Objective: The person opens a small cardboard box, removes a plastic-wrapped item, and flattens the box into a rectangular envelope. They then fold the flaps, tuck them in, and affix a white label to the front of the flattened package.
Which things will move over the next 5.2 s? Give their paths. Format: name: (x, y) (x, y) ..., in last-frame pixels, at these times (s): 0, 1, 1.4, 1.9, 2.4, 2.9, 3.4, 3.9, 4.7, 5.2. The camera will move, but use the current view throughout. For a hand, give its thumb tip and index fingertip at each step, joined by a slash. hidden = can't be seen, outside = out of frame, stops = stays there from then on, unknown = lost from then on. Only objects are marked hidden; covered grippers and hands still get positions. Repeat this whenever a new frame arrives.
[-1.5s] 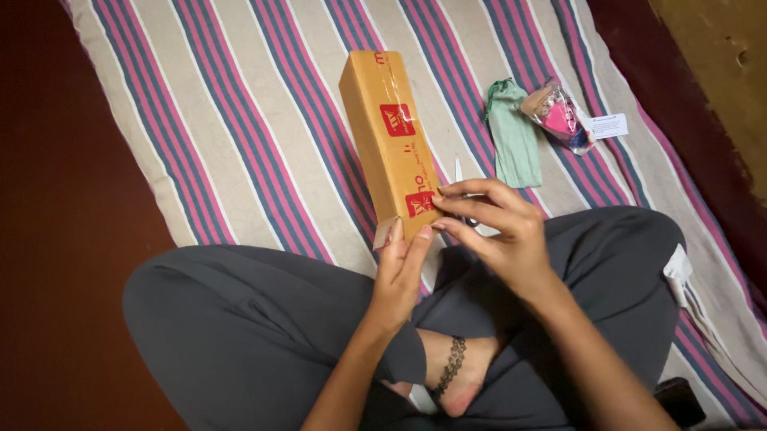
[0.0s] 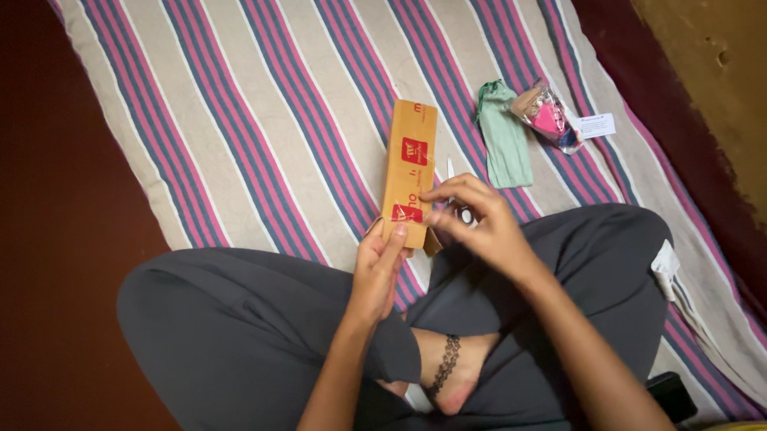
small brown cardboard box: (410, 175) (412, 178) (404, 172) (410, 182) (414, 179) (399, 194) (397, 188) (395, 187) (375, 212) (317, 226)
red-printed tape strip with cardboard scraps: (412, 168) (423, 174) (415, 172) (423, 179) (422, 166) (414, 185) (420, 163) (439, 120) (593, 43) (486, 81)
left hand: (401, 226)/(412, 212) (416, 230)/(424, 213) (412, 223)/(421, 212) (417, 231)/(420, 219) (401, 231)/(409, 216) (387, 215)/(390, 199) (382, 223)/(379, 209) (374, 225)/(376, 217) (335, 258)/(330, 236) (332, 218)/(350, 194)
right hand: (434, 222)/(430, 200) (430, 234)/(432, 214) (423, 224)/(425, 207) (432, 207)/(432, 200) (446, 161)/(421, 170) (410, 210)/(406, 198) (438, 129)/(434, 135) (464, 76)/(456, 82) outside (439, 115)/(434, 92)

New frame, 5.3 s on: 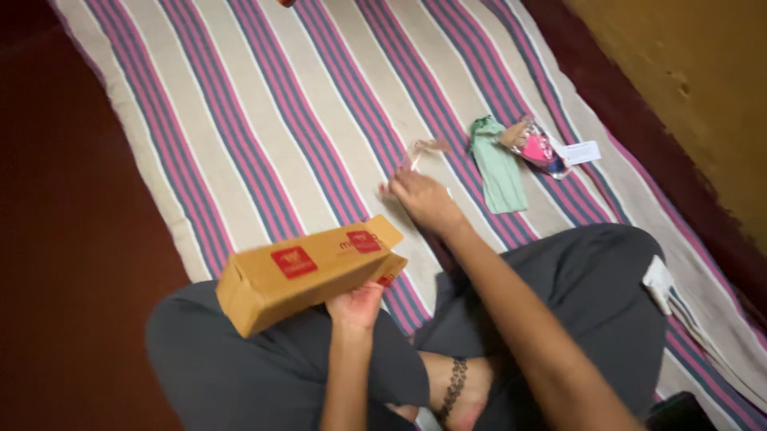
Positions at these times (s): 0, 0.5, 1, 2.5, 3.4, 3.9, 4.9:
small brown cardboard box: (308, 273) (347, 194) (390, 199) (392, 242) (402, 226) (386, 237) (406, 203)
red-printed tape strip with cardboard scraps: (417, 156) (388, 175) stops
clear tape strip with red logo: (321, 254) hidden hidden hidden hidden hidden (412, 175)
left hand: (325, 255)/(344, 235) (320, 248)/(340, 231) (342, 253)/(321, 251) (353, 253)/(346, 211) (388, 243)/(383, 209) (388, 258)/(378, 215) (341, 264)/(339, 242)
right hand: (397, 195)/(392, 182) (413, 183)/(411, 169) (390, 236)/(420, 175) (421, 269)/(437, 214) (429, 248)/(432, 240) (427, 290)/(436, 263) (465, 226)/(457, 217)

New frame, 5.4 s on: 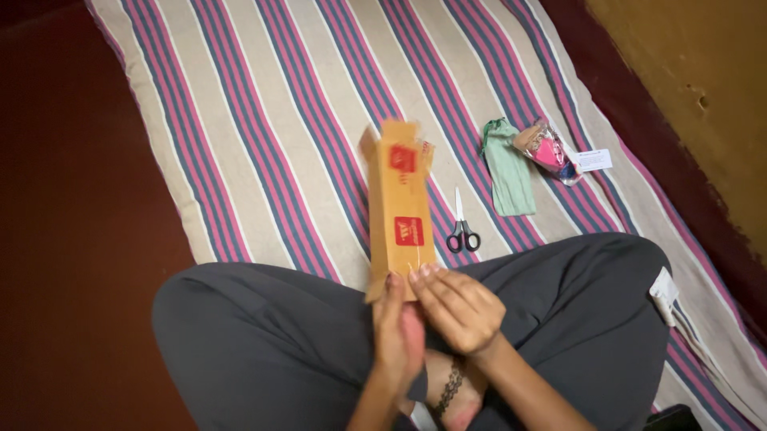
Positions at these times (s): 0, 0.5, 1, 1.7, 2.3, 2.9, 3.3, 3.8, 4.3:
small brown cardboard box: (401, 210) (428, 208) (415, 222) (417, 217) (416, 211) (389, 197) (384, 197) (398, 206) (367, 195)
clear tape strip with red logo: (406, 204) (434, 214) (429, 225) (425, 238) (423, 204) (419, 193) (417, 198) (418, 198) hidden
left hand: (390, 278)/(402, 258) (368, 253)/(382, 231) (365, 256)/(380, 239) (352, 256)/(357, 234) (359, 249)/(382, 227) (416, 288)/(420, 265) (425, 292)/(429, 273) (389, 262)/(384, 244) (393, 271)/(395, 251)
right hand: (419, 289)/(418, 272) (486, 193)/(491, 182) (476, 176)/(480, 156) (481, 200)/(488, 200) (436, 238)/(436, 224) (405, 276)/(403, 257) (416, 272)/(422, 258) (414, 264)/(413, 238) (414, 254)/(412, 238)

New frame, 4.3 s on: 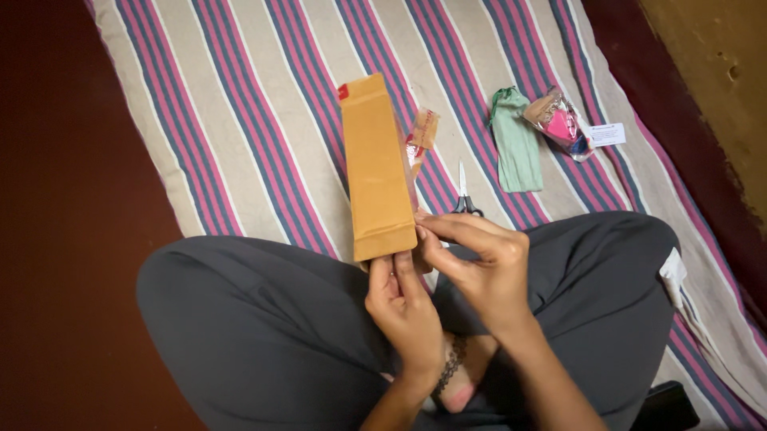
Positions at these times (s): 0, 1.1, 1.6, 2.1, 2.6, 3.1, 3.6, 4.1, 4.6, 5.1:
small brown cardboard box: (378, 168) (375, 176) (395, 183) (406, 172) (401, 160) (402, 170) (393, 183) (382, 183) (383, 181) (378, 186)
clear tape strip with red logo: hidden (400, 170) (416, 177) (428, 173) (436, 173) (437, 191) (442, 171) (415, 190) (427, 199) (420, 169)
left hand: (402, 250)/(405, 230) (399, 250)/(398, 230) (397, 252)/(400, 236) (406, 224)/(411, 204) (401, 220)/(406, 205) (396, 229)/(392, 213) (384, 236)/(380, 220) (367, 229)/(364, 213) (370, 228)/(368, 213) (368, 231)/(367, 222)
right hand: (428, 234)/(426, 217) (411, 237)/(417, 221) (422, 226)/(429, 217) (418, 215)/(422, 204) (435, 213)/(436, 211) (453, 185)/(455, 189) (457, 141)/(457, 142) (436, 209)/(427, 199) (435, 210)/(443, 185) (429, 157)/(436, 145)

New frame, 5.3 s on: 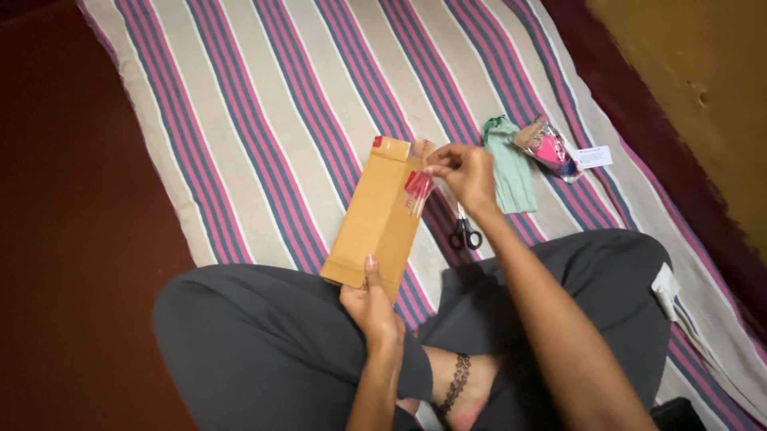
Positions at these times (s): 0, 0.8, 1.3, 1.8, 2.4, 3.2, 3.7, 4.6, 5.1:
small brown cardboard box: (379, 219) (373, 223) (303, 255) (316, 190) (331, 201) (353, 196) (362, 198) (371, 204) (376, 207)
red-printed tape strip with cardboard scraps: (422, 164) (422, 164) (422, 164) (422, 164) (401, 201) (470, 95) stops
clear tape strip with red logo: (419, 180) (431, 139) (503, 108) (421, 175) (417, 188) (497, 90) stops
left hand: (368, 258)/(368, 251) (362, 272)/(359, 264) (307, 299)/(291, 285) (306, 235)/(300, 226) (313, 236)/(312, 223) (327, 234)/(330, 222) (337, 239)/(338, 223) (352, 234)/(346, 222) (355, 233)/(317, 224)
right hand: (427, 167)/(433, 158) (449, 107)/(451, 98) (530, 88)/(522, 77) (412, 204)/(414, 180) (423, 169)/(428, 161) (500, 80)/(551, 40) (405, 150)/(408, 132) (431, 171)/(440, 168) (379, 235)/(385, 197)

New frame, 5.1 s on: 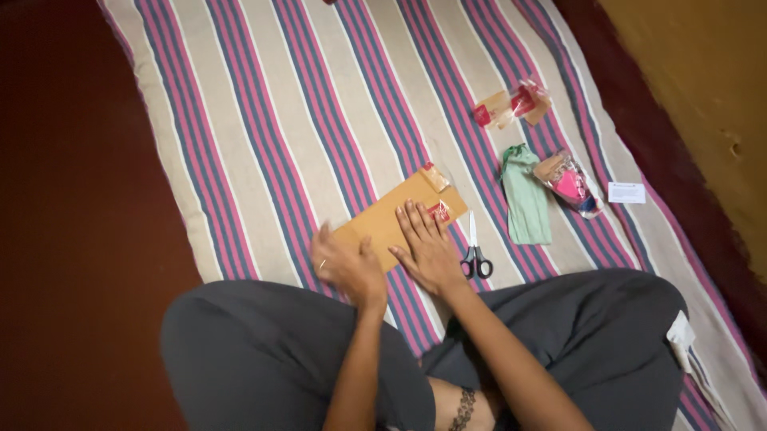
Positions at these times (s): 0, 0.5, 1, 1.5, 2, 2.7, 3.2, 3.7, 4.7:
small brown cardboard box: (393, 219) (406, 217) (411, 219) (443, 283) (450, 298) (454, 218) (440, 215) (434, 205) (415, 204)
left hand: (368, 243)/(330, 231) (418, 239)/(389, 209) (434, 251)/(393, 193) (408, 228)/(355, 190) (427, 243)/(425, 248) (422, 240)/(434, 230) (419, 246)/(430, 239) (417, 246)/(430, 236) (412, 257)/(414, 239)
right hand: (394, 249)/(403, 209) (424, 236)/(427, 202) (465, 230)/(479, 207) (455, 261)/(439, 245) (459, 261)/(449, 251) (436, 235)/(440, 218) (429, 245)/(436, 226) (430, 240)/(436, 215) (432, 222)/(432, 226)

